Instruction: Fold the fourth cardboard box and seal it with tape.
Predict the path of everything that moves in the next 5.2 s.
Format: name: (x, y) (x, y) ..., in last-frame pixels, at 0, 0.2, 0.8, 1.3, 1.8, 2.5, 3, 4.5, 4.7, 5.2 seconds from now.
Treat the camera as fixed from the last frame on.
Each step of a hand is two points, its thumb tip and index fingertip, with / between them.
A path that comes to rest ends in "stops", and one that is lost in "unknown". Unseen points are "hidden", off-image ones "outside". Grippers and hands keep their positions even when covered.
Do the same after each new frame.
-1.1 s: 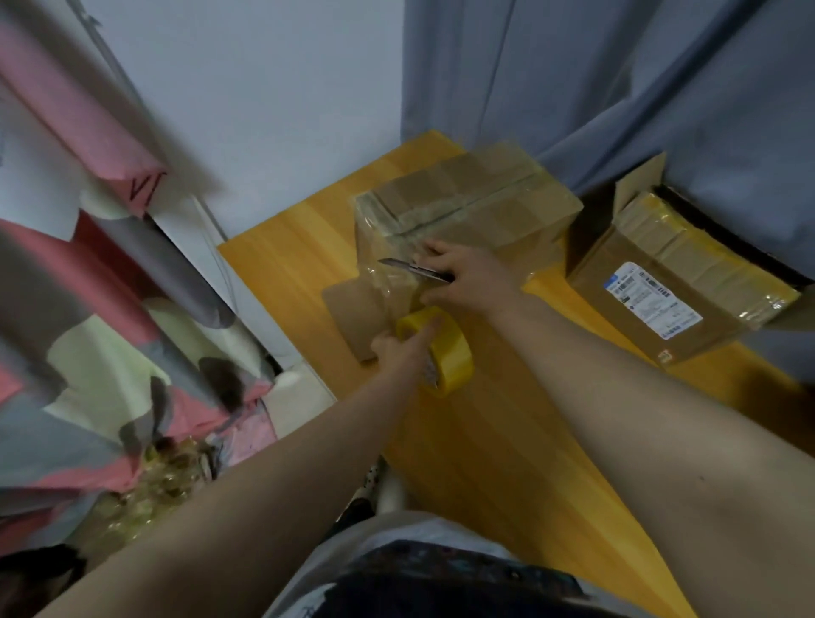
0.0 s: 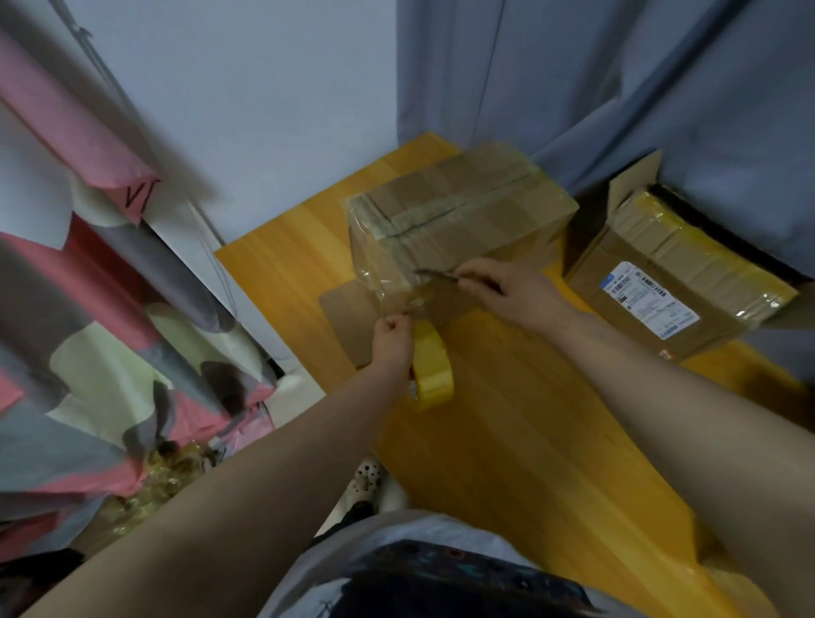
taped brown cardboard box: (455, 229) (455, 229) (455, 229) (455, 231) (453, 233) (456, 252) stops
yellow packing tape roll: (428, 366) (427, 368) (426, 373) (426, 373) (418, 397) (457, 397) (517, 413) (539, 424) (540, 430) (548, 424)
silver utility knife: (458, 279) (452, 300) (505, 389) (535, 429) stops
left hand: (411, 317)/(410, 324) (409, 321)/(409, 323) (406, 321)/(409, 327) (409, 323)/(412, 326) (399, 356)/(406, 349) (457, 373)/(460, 355) (530, 391)/(533, 369) (534, 400)/(552, 386) (542, 402)/(545, 371) (566, 375)/(565, 384)
right hand: (462, 278)/(452, 279) (459, 292)/(452, 290) (511, 390)/(511, 396) (415, 302)/(400, 238) (410, 304)/(397, 246) (506, 352)/(496, 330) (553, 382)/(556, 365) (565, 370)/(554, 364) (572, 376)/(561, 372) (571, 378)/(570, 381)

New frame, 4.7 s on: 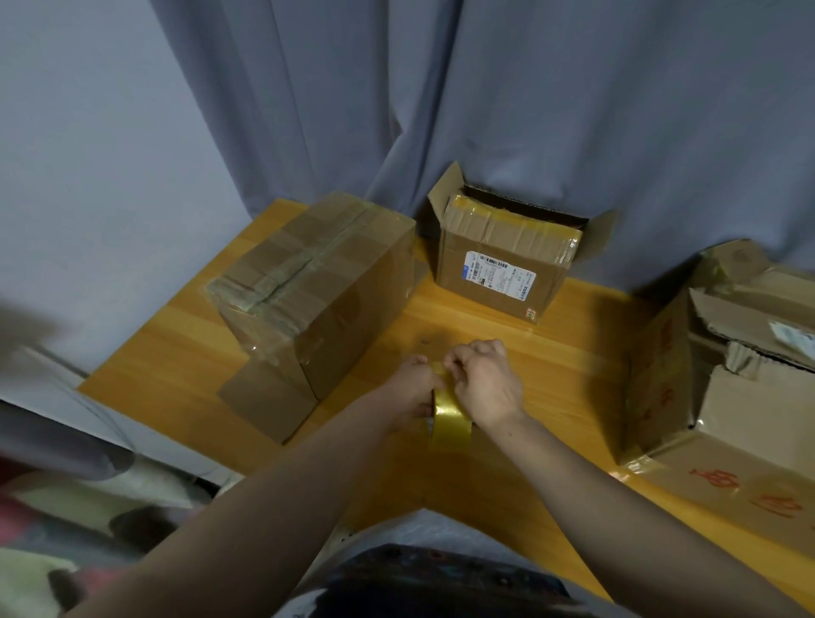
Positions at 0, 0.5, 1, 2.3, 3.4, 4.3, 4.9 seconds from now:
taped brown cardboard box: (313, 294) (313, 294) (313, 294) (270, 291) (275, 286) (279, 282) (265, 209)
yellow packing tape roll: (450, 415) (453, 407) (473, 391) (495, 361) stops
left hand: (442, 391)/(435, 363) (449, 359)/(451, 367) (457, 347)/(451, 336) (221, 343)/(223, 313) (249, 315)/(238, 288) (220, 308)/(227, 310) (232, 281)/(211, 253)
right hand: (453, 358)/(447, 359) (455, 360)/(455, 363) (456, 386)/(470, 385) (345, 327)/(317, 311) (288, 320)/(283, 293) (322, 326)/(299, 305) (322, 268)/(326, 237)

